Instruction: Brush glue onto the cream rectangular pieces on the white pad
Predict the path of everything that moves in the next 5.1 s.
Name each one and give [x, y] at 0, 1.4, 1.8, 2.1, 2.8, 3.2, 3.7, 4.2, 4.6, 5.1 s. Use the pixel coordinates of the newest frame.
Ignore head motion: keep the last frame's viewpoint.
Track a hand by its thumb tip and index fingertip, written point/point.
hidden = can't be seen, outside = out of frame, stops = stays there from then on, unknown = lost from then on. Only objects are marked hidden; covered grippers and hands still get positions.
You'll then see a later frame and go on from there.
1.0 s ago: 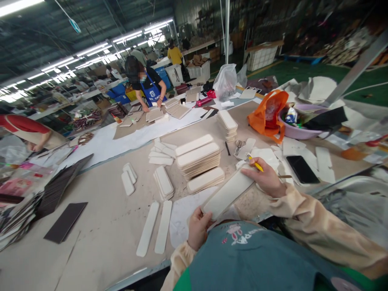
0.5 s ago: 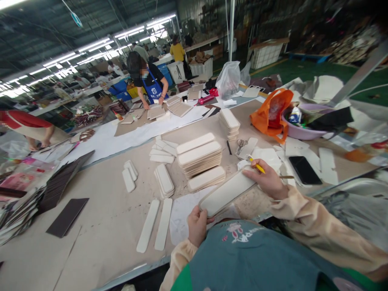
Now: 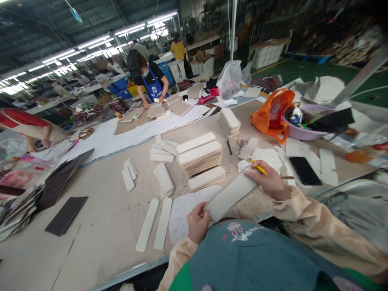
yellow-handled glue brush: [258, 167] [255, 164] [259, 163] [258, 163] [255, 160] [244, 180] [234, 188] [235, 189] stops
cream rounded layered panel: [231, 196] [227, 198] [225, 196] [225, 195] [224, 192] [216, 201] [211, 206] [213, 206] stops
right hand: [247, 173]/[253, 168] [244, 170]/[250, 165] [247, 169]/[254, 164] [245, 169]/[253, 165] [242, 167]/[251, 162] [234, 186]/[239, 184] [228, 197]/[230, 195] [229, 198]/[230, 196] stops

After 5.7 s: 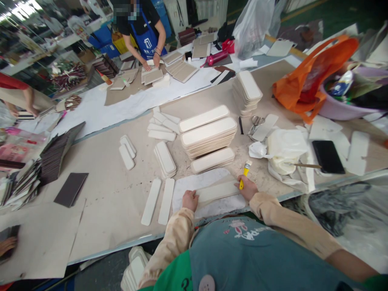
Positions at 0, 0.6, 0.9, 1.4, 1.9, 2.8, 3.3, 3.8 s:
yellow-handled glue brush: [244, 176] [244, 178] [245, 177] [246, 177] [265, 170] [319, 132] [322, 133] [316, 131]
cream rounded layered panel: [218, 192] [216, 192] [217, 192] [217, 191] [222, 184] [256, 185] [259, 190] [249, 184]
left hand: [197, 196]/[196, 192] [196, 195]/[195, 191] [196, 195]/[194, 192] [196, 195]/[194, 193] [200, 200]/[198, 201] unknown
right hand: [237, 184]/[239, 182] [238, 185]/[238, 182] [238, 185]/[239, 182] [239, 184]/[241, 182] [251, 175]/[260, 172] [293, 145]/[307, 136] [301, 148]/[313, 136] [299, 148]/[309, 136]

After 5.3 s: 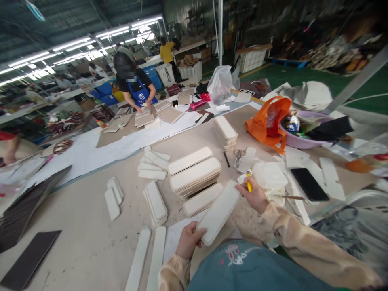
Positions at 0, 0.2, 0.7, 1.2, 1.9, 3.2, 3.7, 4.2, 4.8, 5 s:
yellow-handled glue brush: hidden [241, 182] [232, 182] [235, 185] [305, 200] [296, 205] [295, 205] [304, 214] [209, 248] [206, 249]
cream rounded layered panel: [219, 213] [209, 204] [205, 198] stops
left hand: [205, 229]/[204, 232] [193, 214]/[192, 218] [185, 204]/[185, 209] [183, 211]/[181, 209] [195, 263]/[187, 246] [196, 257]/[185, 251] [193, 257]/[187, 254] [193, 257]/[195, 262] [195, 262]/[196, 265] [195, 262]/[196, 265]

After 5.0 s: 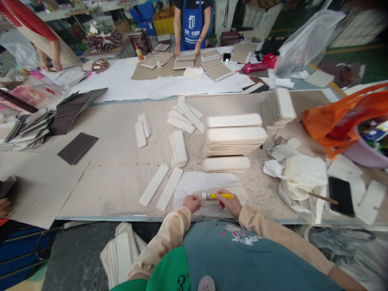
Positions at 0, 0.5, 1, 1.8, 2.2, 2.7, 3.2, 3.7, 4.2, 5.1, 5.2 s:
yellow-handled glue brush: [218, 196] [226, 196] [259, 195] [218, 200] [237, 199] [266, 199] [264, 196] [284, 202] [283, 196] [269, 198] [270, 203]
narrow cream rounded strip: [170, 189] [170, 189] [170, 189] [170, 189] [170, 189] [170, 189] [170, 189] [170, 187] [170, 186] [234, 209] [235, 211]
left hand: [200, 202]/[200, 204] [199, 202]/[200, 204] [199, 201]/[200, 203] [199, 200]/[200, 204] [200, 200]/[200, 204] [199, 200]/[200, 204] [199, 201]/[201, 204] [176, 197]/[175, 197] [167, 198]/[167, 198] [222, 206]/[224, 209] [222, 206]/[224, 209]
right hand: [218, 195]/[216, 197] [225, 194]/[224, 196] [256, 192]/[253, 194] [217, 199]/[216, 201] [235, 197]/[234, 199] [261, 197]/[260, 198] [262, 195]/[260, 196] [282, 198]/[280, 200] [279, 193]/[277, 193] [257, 200]/[263, 200] [257, 204]/[264, 205]

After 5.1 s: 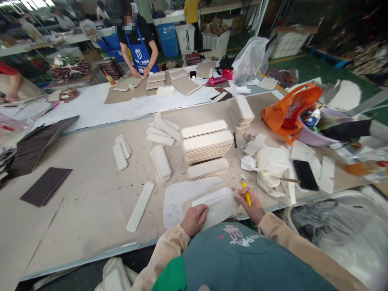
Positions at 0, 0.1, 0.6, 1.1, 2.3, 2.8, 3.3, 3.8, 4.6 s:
yellow-handled glue brush: [246, 192] [249, 196] [243, 190] [240, 189] [237, 187] [239, 183] [239, 184] [237, 183] [250, 186]
narrow cream rounded strip: [219, 211] [221, 212] [215, 202] [214, 199] [211, 200] [211, 198] [211, 198] [211, 197] [216, 195]
left hand: [207, 211]/[211, 213] [208, 211]/[211, 213] [193, 210]/[189, 210] [191, 213]/[186, 209] [192, 210]/[187, 203] [192, 209]/[189, 202] [192, 208]/[190, 202] [192, 208]/[190, 204] [196, 189]/[195, 185]
right hand: [237, 197]/[242, 195] [238, 200]/[245, 199] [233, 194]/[239, 195] [231, 192]/[237, 193] [227, 191]/[233, 192] [228, 189]/[232, 188] [230, 188]/[233, 187] [230, 190]/[231, 188] [238, 192]/[247, 189]

